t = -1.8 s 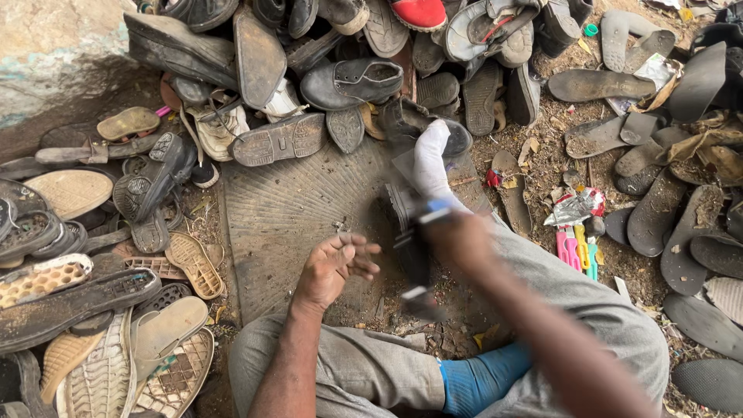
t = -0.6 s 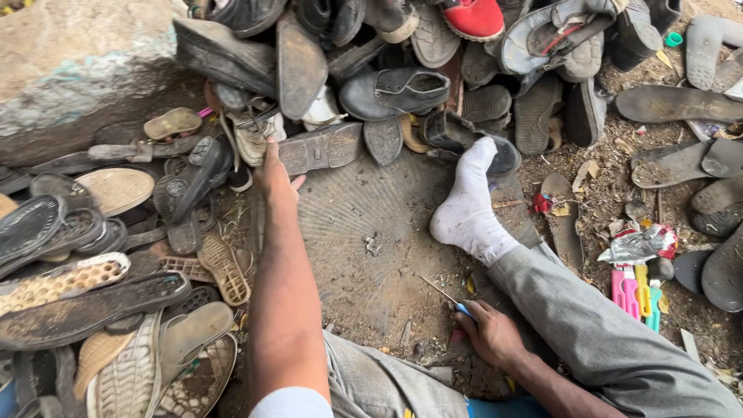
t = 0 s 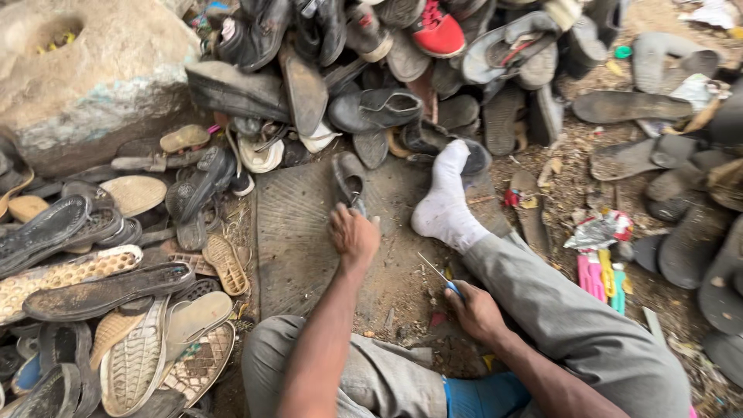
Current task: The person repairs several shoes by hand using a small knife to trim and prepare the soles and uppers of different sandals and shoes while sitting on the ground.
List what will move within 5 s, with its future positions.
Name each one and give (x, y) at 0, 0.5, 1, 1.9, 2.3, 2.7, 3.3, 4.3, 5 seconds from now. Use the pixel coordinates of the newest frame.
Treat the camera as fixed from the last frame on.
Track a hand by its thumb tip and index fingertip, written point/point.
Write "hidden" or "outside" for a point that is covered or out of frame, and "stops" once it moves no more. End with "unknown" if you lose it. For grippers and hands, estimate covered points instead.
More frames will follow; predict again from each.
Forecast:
blue-handled knife: (443, 279) (435, 259) (418, 256) (394, 270) (384, 273) (396, 300) (422, 279) (415, 311) (428, 313)
worn black slip-on shoe: (352, 189) (383, 233) (382, 238) (390, 231) (387, 230) (400, 234) (412, 239) (409, 240) (423, 250)
left hand: (371, 217)/(350, 205) (381, 263)/(364, 247) (391, 246)/(384, 251) (392, 246)/(383, 247) (393, 248)/(382, 247) (406, 257)/(397, 254) (423, 264)/(413, 270) (419, 255)/(415, 266) (416, 250)/(426, 259)
right hand: (446, 291)/(450, 282) (443, 278)/(446, 269) (425, 267)/(428, 267) (398, 275)/(393, 287) (383, 281)/(385, 286) (396, 305)/(397, 307) (421, 280)/(425, 288) (417, 315)/(419, 323) (420, 316)/(420, 319)

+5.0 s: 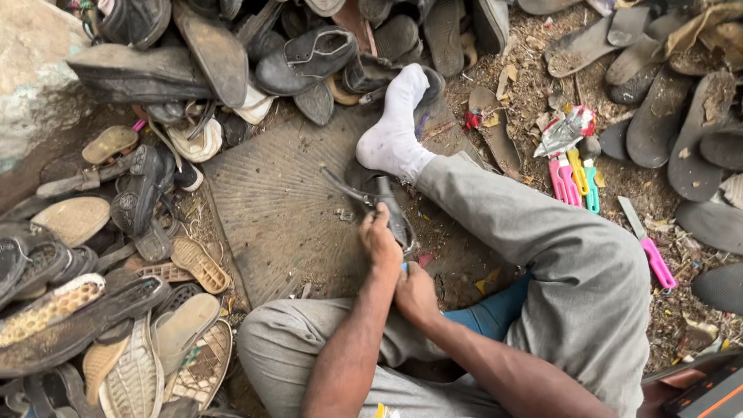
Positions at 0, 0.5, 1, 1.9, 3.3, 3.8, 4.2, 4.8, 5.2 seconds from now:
blue-handled knife: (405, 266) (413, 255) (433, 247) (401, 226) (396, 236) (390, 264) (374, 296) (407, 237) (404, 242)
worn black slip-on shoe: (382, 207) (394, 197) (405, 199) (342, 233) (360, 227) (359, 225) (355, 207) (367, 197) (365, 196)
left hand: (377, 208)/(389, 214) (387, 193)/(403, 194) (426, 232)/(416, 228) (395, 208)/(384, 214) (365, 236)/(358, 233) (365, 232)/(360, 235) (360, 222)/(359, 237) (386, 215)/(382, 219) (385, 217)/(382, 223)
right hand: (398, 271)/(400, 273) (408, 254)/(410, 257) (428, 246)/(427, 252) (403, 237)/(404, 235) (394, 239)/(398, 240) (390, 266)/(393, 270) (377, 308)/(380, 304) (405, 241)/(409, 243) (400, 243)/(404, 235)

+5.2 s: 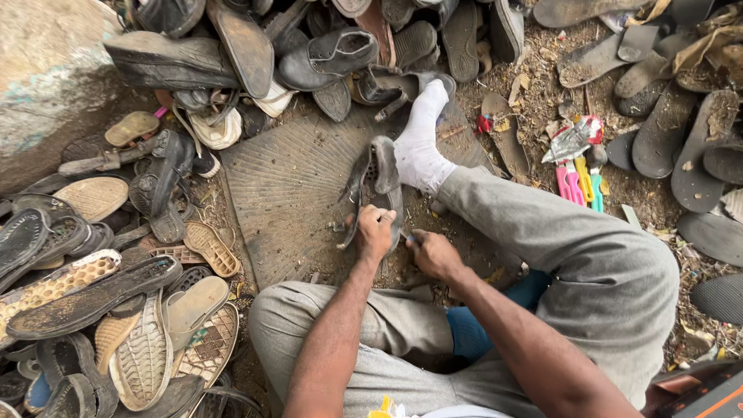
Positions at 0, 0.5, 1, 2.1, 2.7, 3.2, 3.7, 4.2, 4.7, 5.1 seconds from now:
blue-handled knife: (410, 239) (399, 270) (407, 259) (386, 260) (414, 245) (443, 230) (421, 207) (391, 202) (403, 223) (389, 243)
worn black slip-on shoe: (376, 190) (375, 201) (375, 213) (375, 213) (375, 213) (379, 189) outside hidden hidden hidden
torn black leather upper: hidden hidden (316, 207) (313, 237) (390, 168) hidden hidden hidden hidden hidden
brown leather shoe: (244, 46) (244, 46) (244, 46) (244, 46) (244, 46) (244, 46) (244, 46) (241, 45) (331, 201) (330, 205)
left hand: (392, 214)/(389, 220) (385, 206)/(389, 207) (360, 222)/(348, 218) (360, 251)/(346, 249) (398, 168)/(420, 171) (382, 216)/(371, 222) (155, 225)/(153, 219) (252, 70)/(248, 90) (370, 255)/(365, 238) (347, 211)/(329, 180)
right hand: (407, 239)/(411, 233) (398, 269)/(404, 270) (411, 255)/(410, 253) (411, 258)/(400, 248) (419, 275)/(410, 259) (441, 238)/(435, 224) (423, 237)/(419, 222) (405, 245)/(402, 232) (422, 247)/(417, 228) (385, 253)/(397, 229)

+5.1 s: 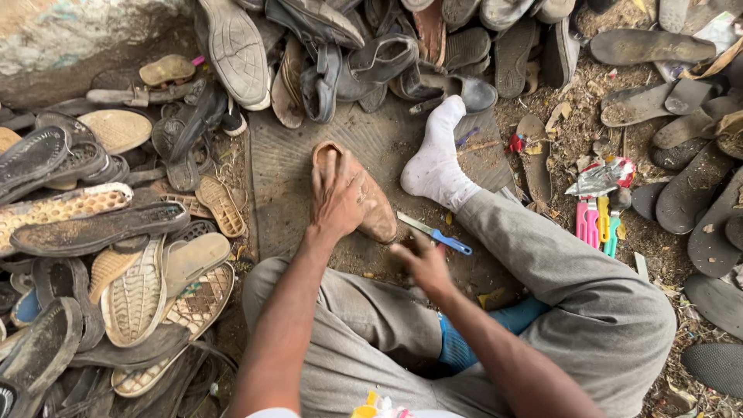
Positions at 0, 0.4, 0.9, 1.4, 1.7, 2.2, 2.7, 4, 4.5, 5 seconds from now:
brown leather shoe: (355, 194) (385, 196) (367, 245) (359, 267) (353, 268) (356, 254) (341, 265) (380, 244) (376, 234) (372, 242)
left hand: (368, 204)/(357, 170) (388, 218)/(360, 195) (374, 263)/(367, 226) (365, 282)/(364, 247) (364, 279)/(363, 257) (358, 269)/(357, 242) (353, 273)/(357, 266) (339, 214)/(343, 207) (324, 201)/(333, 190) (312, 210)/(318, 200)
right hand: (396, 252)/(411, 232) (435, 214)/(440, 191) (386, 265)/(379, 240) (380, 276)/(377, 249) (372, 272)/(368, 251) (377, 272)/(367, 245) (370, 283)/(362, 270) (425, 272)/(426, 238) (428, 252)/(432, 227) (405, 297)/(422, 240)

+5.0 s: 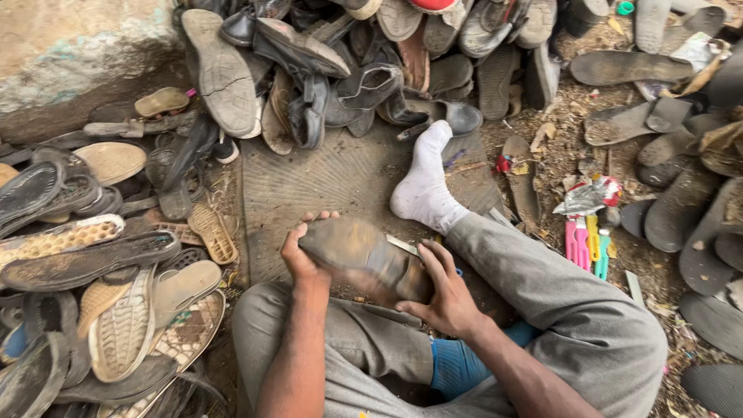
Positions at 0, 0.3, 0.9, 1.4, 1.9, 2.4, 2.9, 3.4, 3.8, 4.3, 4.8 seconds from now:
blue-handled knife: (416, 250) (416, 250) (416, 250) (416, 250) (412, 247) (408, 252) (421, 265) (412, 245) (404, 230) (386, 244) (382, 214)
black lace-up shoe: (363, 92) (363, 92) (363, 92) (363, 92) (363, 92) (365, 76) (318, 187) (338, 220) (356, 218) stops
left hand: (304, 226)/(310, 216) (305, 231)/(319, 224) (325, 210)/(325, 206) (341, 201)/(345, 219) (351, 208)/(352, 214) (400, 79)/(383, 68) (332, 227)/(316, 225) (342, 241)/(317, 225) (368, 234)/(358, 224) (369, 222)/(362, 223) (371, 215)/(366, 225)
right hand: (398, 312)/(413, 255) (395, 301)/(411, 254) (459, 211)/(473, 196) (411, 264)/(425, 245) (434, 267)/(434, 251) (429, 277)/(422, 241) (428, 270)/(433, 271) (426, 261)/(431, 258) (422, 250)/(418, 242) (403, 264)/(405, 266) (389, 219)/(384, 215)

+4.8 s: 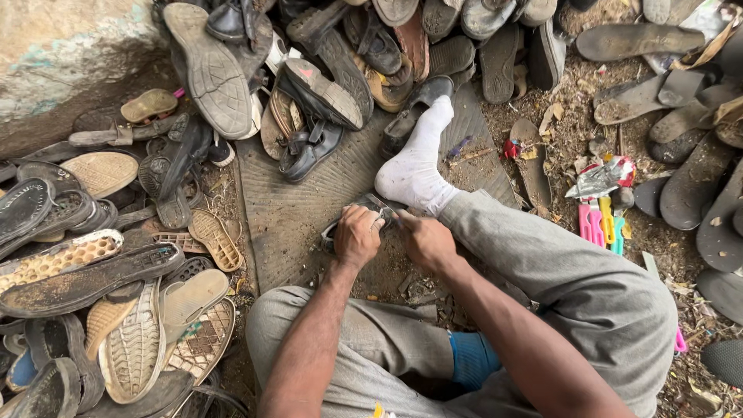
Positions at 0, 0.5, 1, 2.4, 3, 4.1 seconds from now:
blue-handled knife: (392, 214) (390, 234) (394, 242) (399, 231) (391, 244) (391, 269)
black lace-up shoe: (362, 217) (367, 214) (374, 211) (384, 205) (391, 207) (397, 222)
left hand: (380, 215)/(376, 225) (379, 216)/(377, 219) (377, 212)/(378, 214) (383, 217)/(374, 226) (384, 215)/(376, 225) (395, 231)/(389, 245)
right hand: (400, 219)/(394, 214) (403, 263)/(397, 233) (403, 273)/(404, 250) (415, 249)/(412, 234) (408, 272)/(405, 251) (401, 288)/(398, 275)

